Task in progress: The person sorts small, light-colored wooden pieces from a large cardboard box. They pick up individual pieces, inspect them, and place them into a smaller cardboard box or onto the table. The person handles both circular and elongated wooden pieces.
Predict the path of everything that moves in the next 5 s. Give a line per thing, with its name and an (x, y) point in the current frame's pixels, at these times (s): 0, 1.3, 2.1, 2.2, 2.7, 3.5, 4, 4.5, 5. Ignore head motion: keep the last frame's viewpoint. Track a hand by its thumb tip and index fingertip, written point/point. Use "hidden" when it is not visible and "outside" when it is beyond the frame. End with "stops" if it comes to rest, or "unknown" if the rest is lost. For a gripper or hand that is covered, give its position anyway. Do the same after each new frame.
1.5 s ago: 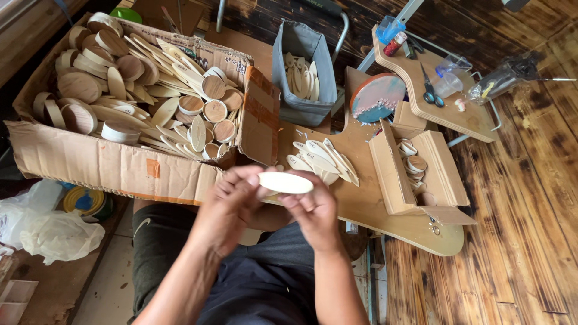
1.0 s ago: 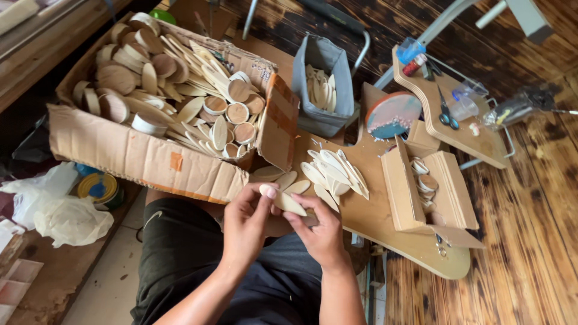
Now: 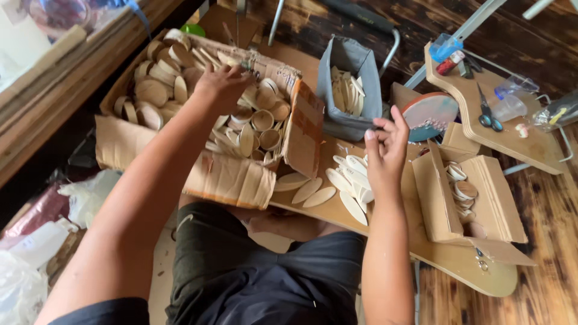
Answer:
pale oval wooden piece: hidden (238, 109) (235, 120) (234, 115) (249, 117) (242, 119) (235, 120) stops
left hand: (246, 108)/(251, 80) (215, 140)/(226, 117) (217, 114)/(220, 118) (211, 110)/(217, 115) (222, 117)/(225, 121) (229, 135)/(226, 116) (217, 119)/(220, 122) (212, 119)/(218, 121) (212, 125)/(218, 122)
right hand: (371, 134)/(399, 110) (248, 151)/(249, 131) (261, 130)/(256, 128) (261, 131)/(258, 126) (257, 127)/(263, 107) (258, 121)/(251, 109) (247, 125)/(243, 111) (248, 127)/(242, 117) (248, 127)/(242, 119)

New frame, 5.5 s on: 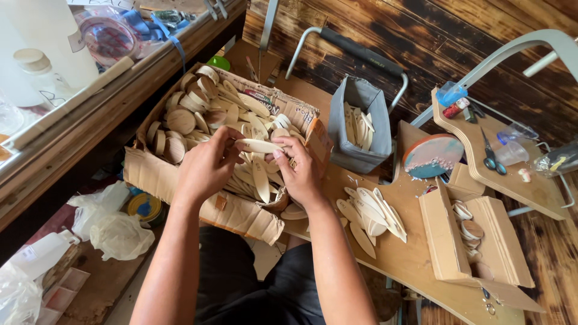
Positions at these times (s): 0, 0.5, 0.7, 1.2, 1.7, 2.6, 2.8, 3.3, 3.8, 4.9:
pale oval wooden piece: (259, 145) (261, 144) (261, 145) (261, 147) (358, 126) hidden hidden hidden hidden hidden
pale oval wooden piece: hidden hidden hidden hidden hidden (260, 153) (260, 140) (262, 135) (259, 133) hidden
left hand: (239, 150)/(241, 140) (241, 151)/(245, 140) (239, 154)/(243, 139) (241, 144)/(243, 146) (240, 157)/(246, 142) (245, 155)/(245, 149) (242, 140)/(247, 142) (241, 133)/(245, 137) (239, 134)/(244, 127) (238, 127)/(241, 128)
right hand: (275, 151)/(269, 142) (279, 150)/(276, 145) (279, 152)/(279, 142) (285, 145)/(280, 144) (355, 128)/(364, 121) (273, 154)/(271, 149) (275, 138)/(276, 133) (283, 136)/(281, 133) (274, 140)/(277, 134) (265, 165)/(264, 154)

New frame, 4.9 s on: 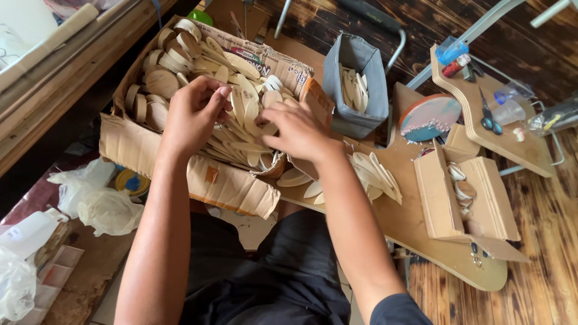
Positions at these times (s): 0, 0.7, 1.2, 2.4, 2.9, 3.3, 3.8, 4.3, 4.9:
pale oval wooden piece: hidden (243, 109) (256, 115) (253, 101) hidden hidden hidden hidden hidden
pale oval wooden piece: hidden hidden hidden (272, 129) (272, 129) (267, 122) (239, 111) (242, 100) (362, 58)
left hand: (228, 92)/(231, 93) (229, 96)/(231, 97) (240, 114)/(240, 111) (233, 96)/(234, 91) (219, 88)/(223, 83) (220, 90)/(226, 86) (225, 96)/(226, 94) (224, 93)/(224, 78) (220, 86)/(219, 80)
right hand: (259, 134)/(258, 122) (256, 120)/(252, 124) (239, 118)/(245, 126) (280, 103)/(272, 95) (338, 90)/(344, 81) (271, 129)/(265, 125) (250, 122)/(246, 113) (261, 112)/(260, 98) (370, 80)/(370, 79)

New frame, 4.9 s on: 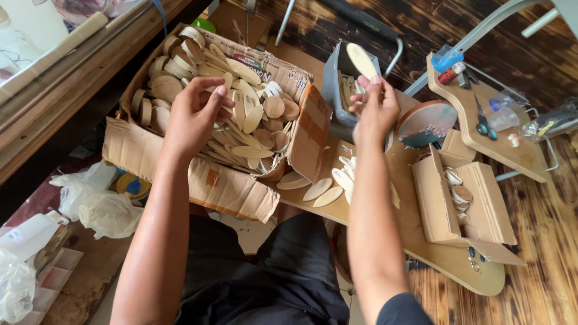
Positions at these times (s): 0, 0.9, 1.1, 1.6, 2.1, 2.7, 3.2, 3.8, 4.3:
pale oval wooden piece: hidden (253, 115) (248, 108) (255, 103) (259, 104) hidden hidden hidden hidden
pale oval wooden piece: hidden hidden hidden hidden hidden hidden (241, 101) (242, 101) (239, 115)
left hand: (225, 88)/(224, 83) (238, 102)/(241, 98) (230, 96)/(233, 101) (234, 99)/(235, 83) (235, 98)/(237, 91) (216, 92)/(220, 83) (215, 91)/(220, 83) (225, 94)/(231, 86) (242, 118)/(241, 101)
right hand: (370, 84)/(370, 83) (252, 119)/(249, 121) (260, 117)/(255, 119) (269, 116)/(268, 100) (280, 110)/(272, 105) (293, 96)/(293, 88) (251, 118)/(250, 117) (264, 114)/(259, 109) (257, 120)/(255, 106)

